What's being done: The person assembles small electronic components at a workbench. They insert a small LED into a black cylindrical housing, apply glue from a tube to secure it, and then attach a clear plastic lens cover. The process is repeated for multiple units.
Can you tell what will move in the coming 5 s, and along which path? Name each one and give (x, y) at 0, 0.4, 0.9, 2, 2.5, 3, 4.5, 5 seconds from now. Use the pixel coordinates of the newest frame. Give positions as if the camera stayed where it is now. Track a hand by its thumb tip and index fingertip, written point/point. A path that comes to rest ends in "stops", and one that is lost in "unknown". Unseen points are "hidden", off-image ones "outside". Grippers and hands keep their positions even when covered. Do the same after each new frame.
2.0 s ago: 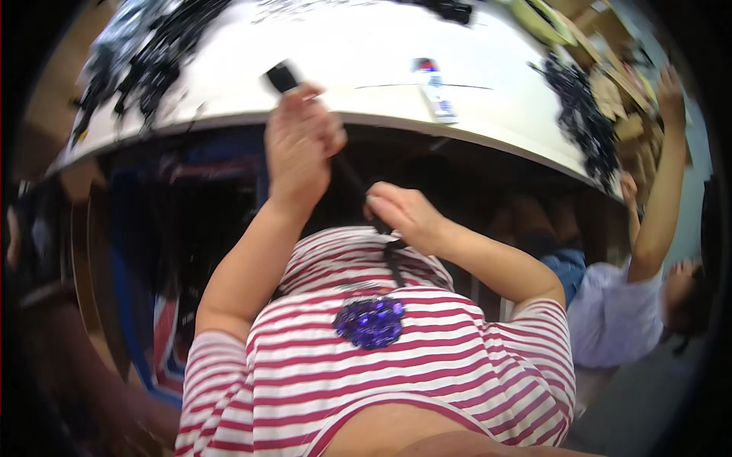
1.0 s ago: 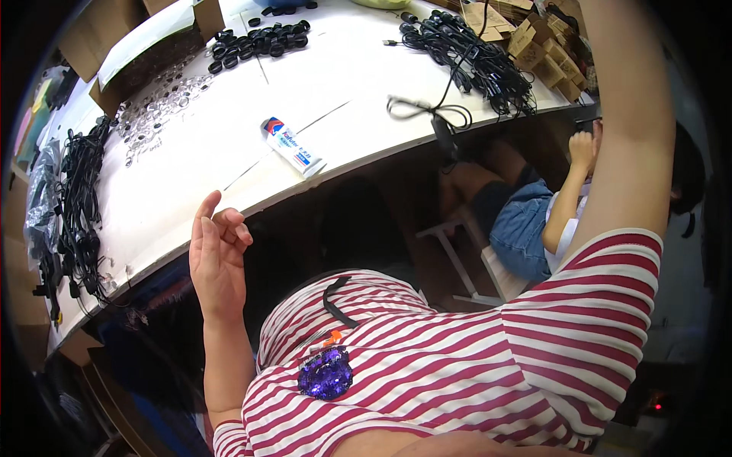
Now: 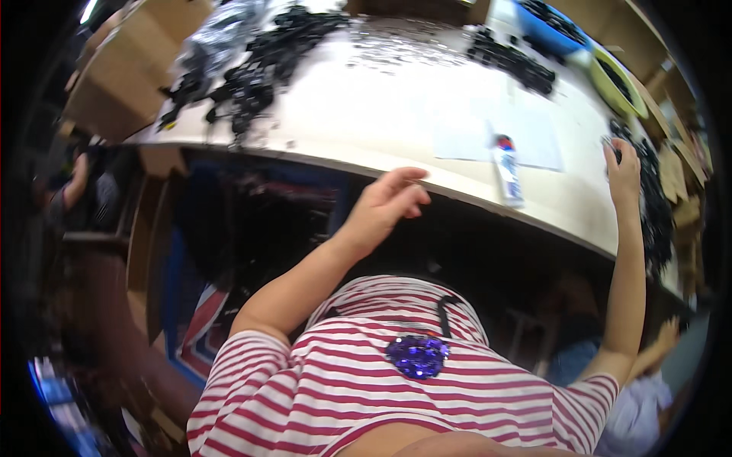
black gooseneck LED lamp with cable: hidden hidden (233, 100) (259, 249) (283, 261) (440, 212) (304, 259) (373, 245)
left hand: (417, 190)/(424, 176) (278, 95)/(268, 79) (233, 98)/(229, 101) (226, 263)/(227, 255) (257, 264)/(257, 249) (263, 211)/(323, 176) (70, 220)/(85, 192) (296, 184)/(332, 160)
right hand: (604, 147)/(610, 144) (357, 113)/(358, 108) (363, 111)/(362, 113) (366, 114)/(365, 111) (331, 279)/(329, 264) (457, 241)/(441, 240) (464, 244)/(448, 252) (424, 271)/(424, 241)

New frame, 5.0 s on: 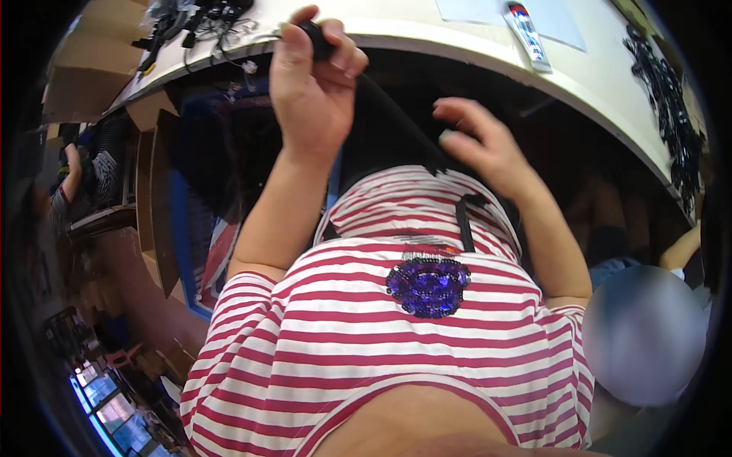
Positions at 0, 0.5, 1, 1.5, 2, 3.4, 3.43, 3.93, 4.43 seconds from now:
black gooseneck LED lamp with cable: (377, 97) (399, 101) (360, 79) (415, 101) (391, 91) (444, 120) (445, 121) (446, 129) (442, 128)
left hand: (273, 35)/(314, 10) (296, 42)/(350, 19) (262, 45)/(305, 12) (428, 124)/(431, 91) (381, 107)/(374, 75) (396, 113)/(394, 111) (396, 114)/(394, 112) (403, 120)/(400, 118) (392, 98)/(401, 102)
right hand: (446, 142)/(442, 110) (424, 163)/(434, 154) (451, 160)/(449, 156) (397, 88)/(397, 78) (388, 80)/(391, 87) (422, 101)/(423, 111) (421, 103)/(423, 113) (422, 117)/(429, 125) (421, 105)/(419, 108)

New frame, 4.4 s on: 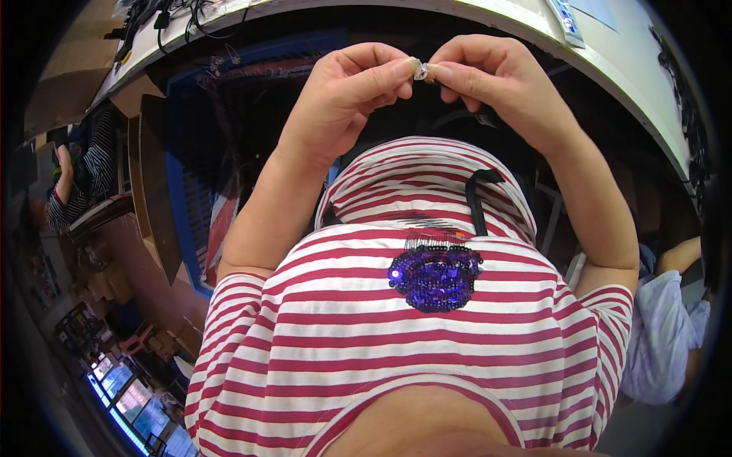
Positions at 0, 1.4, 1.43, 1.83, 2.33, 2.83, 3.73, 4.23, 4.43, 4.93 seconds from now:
black gooseneck LED lamp with cable: (463, 101) (447, 89) (447, 89) (461, 77) (388, 43) (352, 37) (368, 84) (377, 89) stops
white glue tube with red and blue label: (564, 16) (564, 16) (564, 16) (564, 16) (564, 16) (520, 12) (424, 115) (426, 128) stops
left hand: (400, 63)/(411, 67) (412, 52)/(413, 69) (413, 54)/(413, 69) (440, 93)/(424, 28) (413, 48)/(414, 42) (410, 43)/(398, 32) (416, 97)/(412, 78) (424, 106)/(416, 90) stops
right hand: (437, 72)/(433, 75) (452, 71)/(445, 63) (452, 71)/(445, 62) (461, 23)/(450, 11) (466, 82)/(449, 69) outside (407, 93)/(433, 97) (411, 100)/(436, 109) stops

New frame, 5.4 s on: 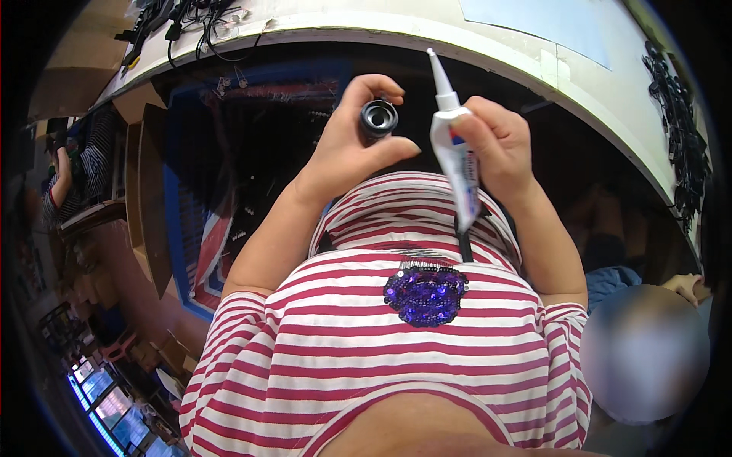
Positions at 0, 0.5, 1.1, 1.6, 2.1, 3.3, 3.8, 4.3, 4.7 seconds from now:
black gooseneck LED lamp with cable: (377, 120) (411, 143) (388, 128) (396, 121) (394, 124) (446, 76) (442, 74) (453, 94) (445, 98)
white glue tube with red and blue label: (456, 160) (550, 160) (546, 176) (516, 178) (472, 193) (563, 42) (564, 48) stops
left hand: (414, 140)/(402, 96) (433, 172)/(444, 126) (425, 147)/(410, 144) (404, 136)/(421, 125) (413, 144)/(419, 130) (468, 106)/(474, 73) (487, 88)/(492, 41) (495, 115)/(500, 64) (494, 117)/(495, 55)
right hand: (455, 120)/(452, 137) (529, 91)/(533, 152) (518, 111)/(532, 177) (475, 117)/(496, 173) (449, 133)/(433, 166) (548, 48)/(552, 64) (430, 158)/(430, 152) (422, 162)/(427, 163) (435, 164)/(433, 155)

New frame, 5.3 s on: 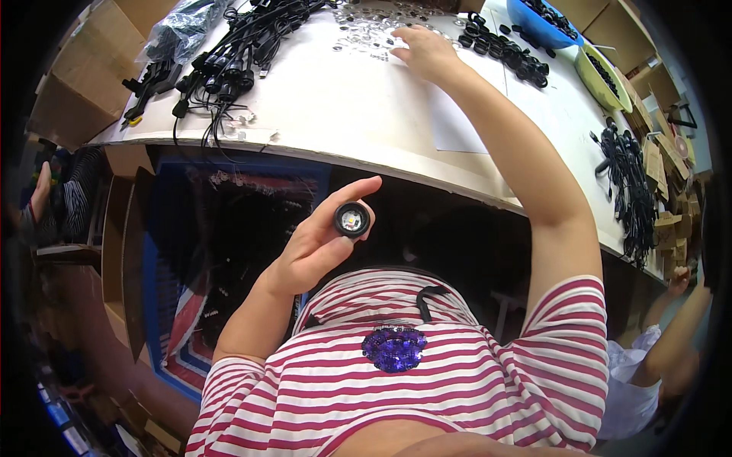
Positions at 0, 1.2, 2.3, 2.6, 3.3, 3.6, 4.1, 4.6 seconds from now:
black gooseneck LED lamp with cable: (351, 221) (404, 177) (382, 206) (398, 202) (389, 208) (385, 206) (398, 199) (421, 215)
small clear plastic lens: hidden (431, 124) (382, 205) (399, 200) (393, 205) (389, 202) (406, 193) hidden
black plastic ring cap: hidden hidden (522, 74) (484, 84) (448, 105) (437, 117) (435, 168) (437, 209)
left hand: (361, 246)/(373, 184) (406, 194)/(419, 179) (386, 230)/(402, 204) (406, 224)/(411, 201) (398, 232)/(402, 206) (393, 232)/(399, 204) (399, 223)/(409, 202) (427, 233)/(431, 213)
right hand: (394, 49)/(397, 40) (438, 138)/(436, 125) (520, 76)/(526, 68) (492, 83)/(494, 77) (446, 114)/(444, 100) (446, 122)/(454, 111) (440, 184)/(431, 152) (441, 224)/(432, 194)

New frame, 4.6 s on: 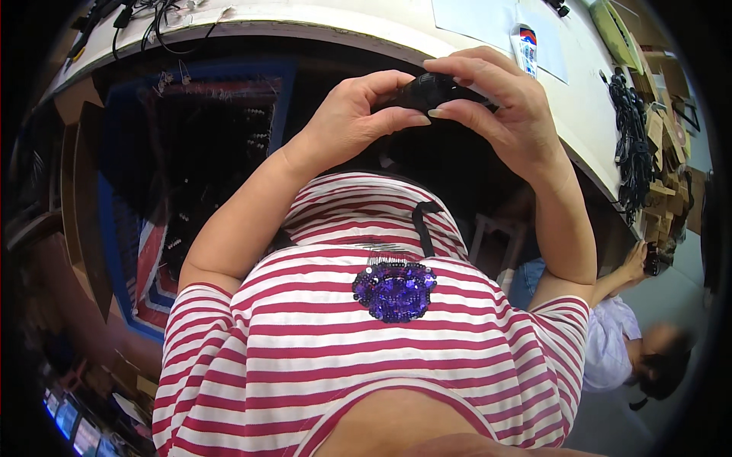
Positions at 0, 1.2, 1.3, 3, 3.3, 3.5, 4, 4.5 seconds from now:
black gooseneck LED lamp with cable: (416, 95) (438, 110) (438, 109) hidden hidden hidden (609, 143) (601, 127)
black plastic ring cap: (438, 89) (460, 109) (459, 109) hidden hidden hidden hidden hidden
left hand: (422, 119)/(427, 98) (431, 128)/(436, 106) (434, 131)/(439, 110) (360, 37)/(394, 40) (378, 34)/(407, 40) (393, 29)/(418, 36) (390, 35)/(412, 41) (382, 59)/(393, 56)
right hand: (444, 108)/(436, 68) (447, 130)/(459, 91) (452, 133)/(462, 96) unknown

